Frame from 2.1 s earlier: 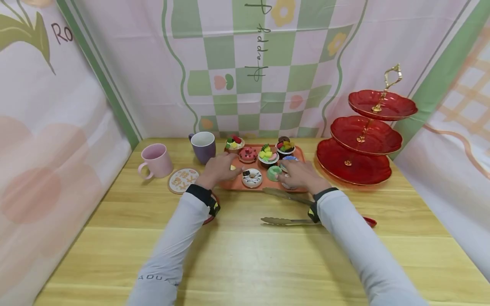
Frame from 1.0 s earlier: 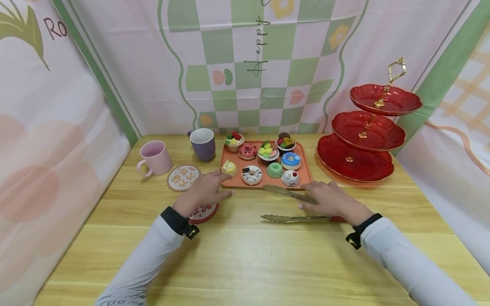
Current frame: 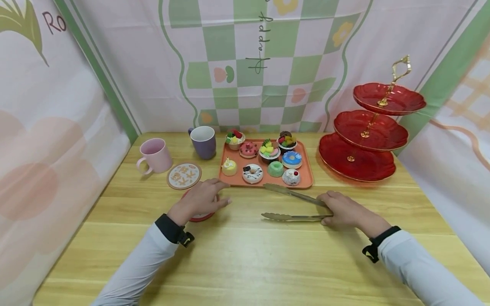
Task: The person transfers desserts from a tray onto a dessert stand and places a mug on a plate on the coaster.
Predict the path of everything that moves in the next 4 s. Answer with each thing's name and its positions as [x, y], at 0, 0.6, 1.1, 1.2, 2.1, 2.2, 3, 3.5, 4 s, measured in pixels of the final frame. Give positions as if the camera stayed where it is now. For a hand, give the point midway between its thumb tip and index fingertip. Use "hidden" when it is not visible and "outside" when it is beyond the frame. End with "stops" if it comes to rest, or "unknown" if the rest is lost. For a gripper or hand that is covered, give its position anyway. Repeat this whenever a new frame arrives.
metal tongs with red handle: [310, 209] [309, 208] [311, 203] [311, 203] [315, 195] [315, 193] [312, 182] [312, 178] [312, 175]
left hand: [238, 194] [237, 195] [236, 193] [237, 193] [235, 189] [235, 188] [227, 175] [227, 180] [227, 181]
right hand: [329, 213] [327, 213] [329, 211] [330, 210] [334, 202] [334, 202] [333, 194] [334, 190] [333, 187]

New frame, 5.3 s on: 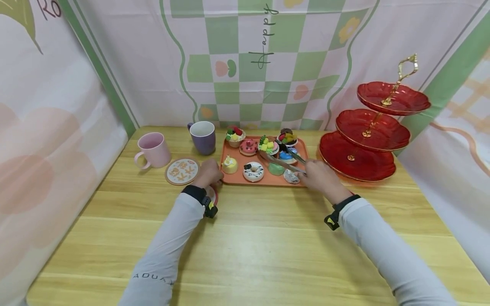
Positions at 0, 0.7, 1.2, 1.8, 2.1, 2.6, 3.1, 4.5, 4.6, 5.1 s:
metal tongs with red handle: [295, 163] [295, 164] [298, 164] [317, 165] [328, 167] [343, 167] [347, 166] [360, 168] stops
cupcake with yellow fruit and pink topping: [269, 148] [268, 147] [271, 145] [289, 142] [300, 143] [318, 143] [322, 141] [338, 146] stops
right hand: [311, 174] [311, 174] [316, 173] [335, 175] [346, 176] [358, 179] [362, 178] [376, 182] [375, 183] [378, 186]

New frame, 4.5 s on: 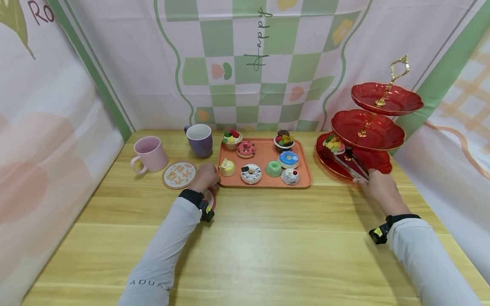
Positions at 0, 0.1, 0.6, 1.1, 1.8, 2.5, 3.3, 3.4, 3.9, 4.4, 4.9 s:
metal tongs with red handle: [356, 167] [355, 168] [357, 170] [361, 173] [350, 171] [325, 165] [309, 159] [307, 159] [303, 157] stops
right hand: [372, 182] [371, 183] [374, 185] [377, 191] [368, 189] [344, 180] [326, 171] [325, 171] [318, 169] stops

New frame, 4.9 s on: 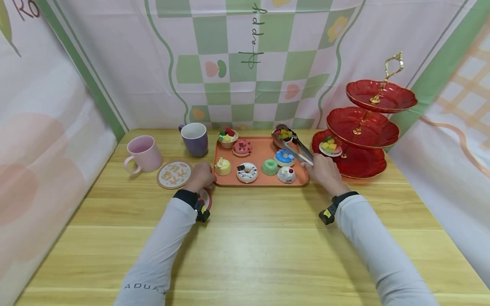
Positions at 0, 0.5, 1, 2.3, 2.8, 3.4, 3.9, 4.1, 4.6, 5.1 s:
metal tongs with red handle: [300, 153] [307, 155] [318, 160] [352, 176] [368, 181] [387, 181] [389, 175] [387, 172] [386, 172] [382, 172]
chocolate cupcake with fruit and cookie: [283, 135] [288, 135] [297, 138] [328, 153] [345, 158] [369, 159] [374, 157] [373, 156] stops
right hand: [317, 166] [324, 167] [335, 171] [368, 189] [385, 196] [405, 197] [407, 192] [404, 189] [403, 190] [398, 191]

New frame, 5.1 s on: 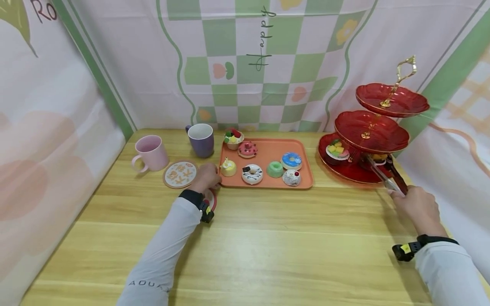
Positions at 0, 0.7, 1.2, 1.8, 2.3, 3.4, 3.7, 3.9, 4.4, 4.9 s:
metal tongs with red handle: [390, 177] [395, 178] [395, 185] [377, 183] [353, 176] [307, 165] [299, 164] [296, 162] [284, 156] [271, 153]
right hand: [407, 197] [412, 202] [416, 203] [396, 198] [373, 191] [326, 174] [319, 173] [314, 171] [300, 166] [287, 164]

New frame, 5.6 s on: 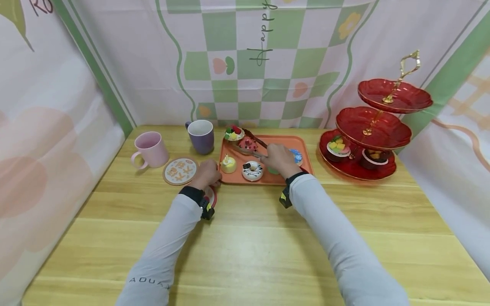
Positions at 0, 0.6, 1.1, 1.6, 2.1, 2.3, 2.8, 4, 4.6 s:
metal tongs with red handle: [256, 148] [255, 146] [256, 147] [258, 146] [262, 148] [261, 146] [262, 143] [279, 145] [291, 151]
cream cupcake with red berries: [234, 135] [234, 134] [235, 135] [236, 133] [239, 134] [239, 134] [240, 129] [253, 130] [265, 136]
right hand: [272, 161] [272, 157] [272, 154] [274, 153] [278, 154] [276, 156] [277, 152] [297, 154] [311, 158]

